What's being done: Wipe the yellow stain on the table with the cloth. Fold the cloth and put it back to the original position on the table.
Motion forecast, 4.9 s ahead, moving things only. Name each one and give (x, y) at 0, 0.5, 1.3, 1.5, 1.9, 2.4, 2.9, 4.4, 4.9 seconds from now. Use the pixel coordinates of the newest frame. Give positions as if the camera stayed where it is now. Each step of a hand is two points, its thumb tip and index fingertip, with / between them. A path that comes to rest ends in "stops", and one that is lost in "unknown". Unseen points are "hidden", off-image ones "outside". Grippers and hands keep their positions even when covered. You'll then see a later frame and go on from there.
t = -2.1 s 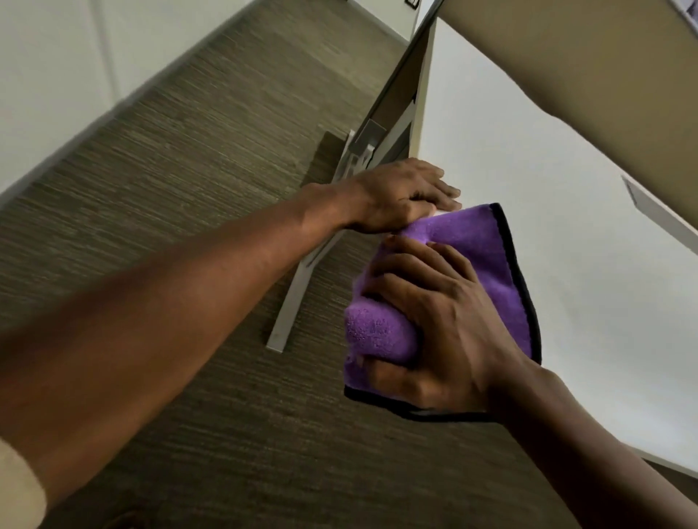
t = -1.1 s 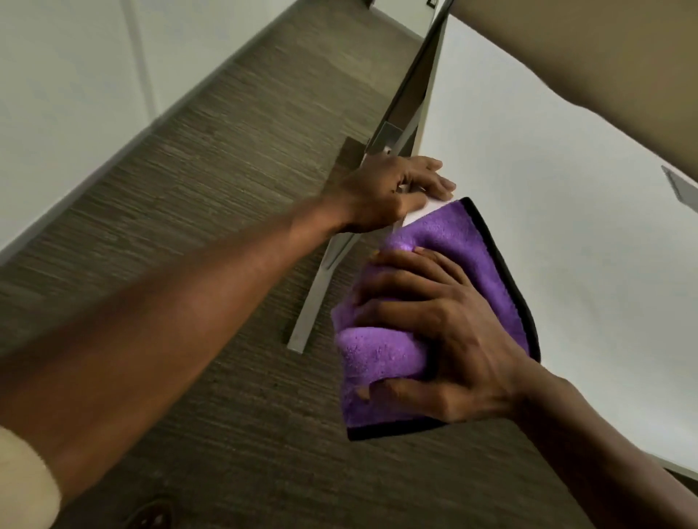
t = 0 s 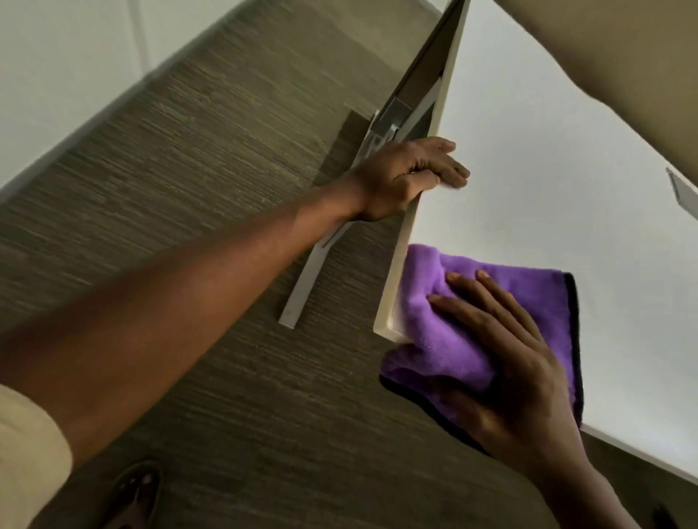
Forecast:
purple cloth with black trim: (485, 338) (459, 333) (465, 336) (460, 332) (460, 320) (465, 324) (456, 329) (643, 412) (532, 307)
left hand: (430, 178)/(454, 188) (430, 180)/(454, 188) (431, 180)/(456, 185) (431, 184)/(457, 186) (440, 185)/(460, 186) (434, 182)/(460, 181) (452, 199)/(482, 189) (503, 217)/(510, 187) (505, 197)/(501, 168)
right hand: (425, 378)/(440, 298) (361, 336)/(383, 274) (365, 337)/(425, 269) (352, 309)/(411, 251) (370, 289)/(421, 215) (366, 314)/(414, 234) (347, 313)/(395, 254) (591, 363)/(611, 312) (476, 272)/(503, 213)

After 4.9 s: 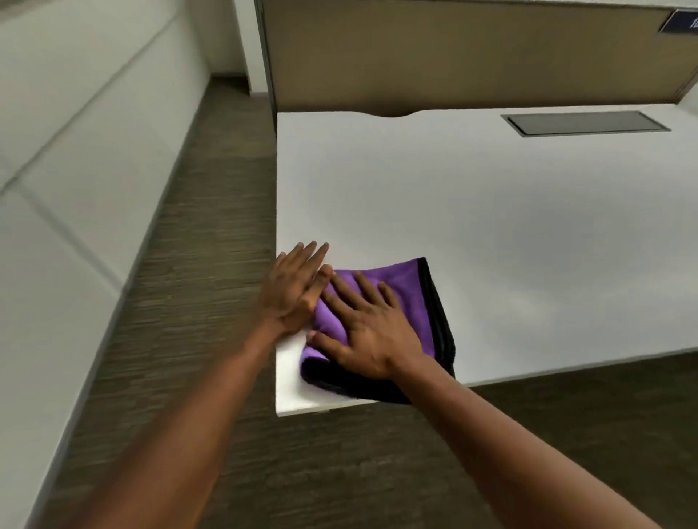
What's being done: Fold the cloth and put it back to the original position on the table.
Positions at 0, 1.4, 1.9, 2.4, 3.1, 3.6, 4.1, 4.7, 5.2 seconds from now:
purple cloth with black trim: (377, 329) (410, 310) (454, 328) (372, 322) (383, 276) (484, 315) (385, 265) (321, 386) (367, 392)
left hand: (324, 270)/(324, 245) (326, 263)/(324, 243) (334, 270)/(330, 248) (331, 264)/(326, 248) (336, 264)/(316, 243) (337, 268)/(318, 240) (330, 260)/(313, 231) (261, 308)/(265, 292) (243, 349)/(256, 324)
right hand: (319, 336)/(326, 283) (348, 284)/(385, 247) (405, 307)/(426, 266) (318, 328)/(334, 274) (333, 267)/(340, 235) (430, 313)/(434, 268) (334, 257)/(345, 225) (252, 425)/(247, 367) (330, 415)/(306, 384)

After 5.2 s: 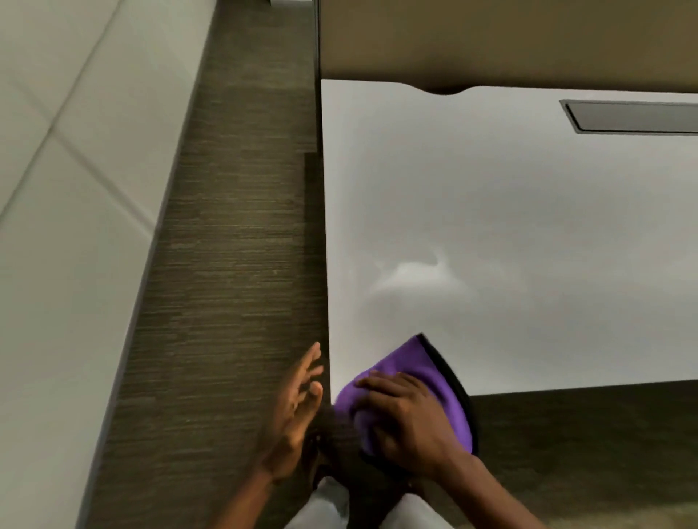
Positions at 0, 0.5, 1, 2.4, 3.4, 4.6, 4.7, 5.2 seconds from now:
purple cloth with black trim: (406, 406) (436, 349) (440, 284) (446, 325) (451, 329) (477, 255) (474, 237) (439, 139)
left hand: (326, 387)/(321, 344) (382, 333)/(362, 304) (395, 306)/(370, 298) (413, 321)/(385, 280) (426, 313)/(396, 282) (432, 265)/(442, 226) (430, 251)/(437, 213) (398, 146)/(392, 126)
right hand: (377, 421)/(358, 392) (388, 341)/(399, 299) (397, 288)/(400, 250) (492, 308)/(507, 288) (486, 325)/(506, 298) (517, 276)/(506, 229) (509, 262)/(504, 214) (481, 128)/(485, 93)

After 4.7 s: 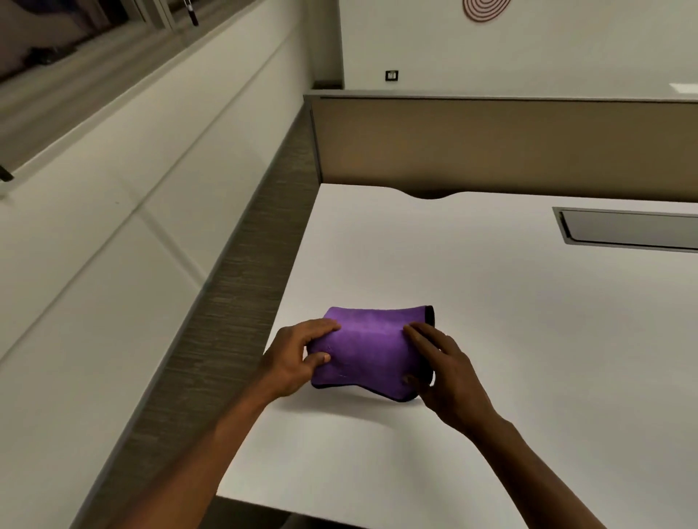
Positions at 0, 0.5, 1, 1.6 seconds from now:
purple cloth with black trim: (372, 350) (361, 253) (352, 188) (350, 189)
left hand: (327, 357)/(338, 322) (326, 255)/(324, 238) (333, 187)/(324, 179) (330, 198)/(330, 180)
right hand: (408, 382)/(406, 331) (401, 246)/(404, 217) (386, 174)/(390, 176) (369, 194)/(372, 183)

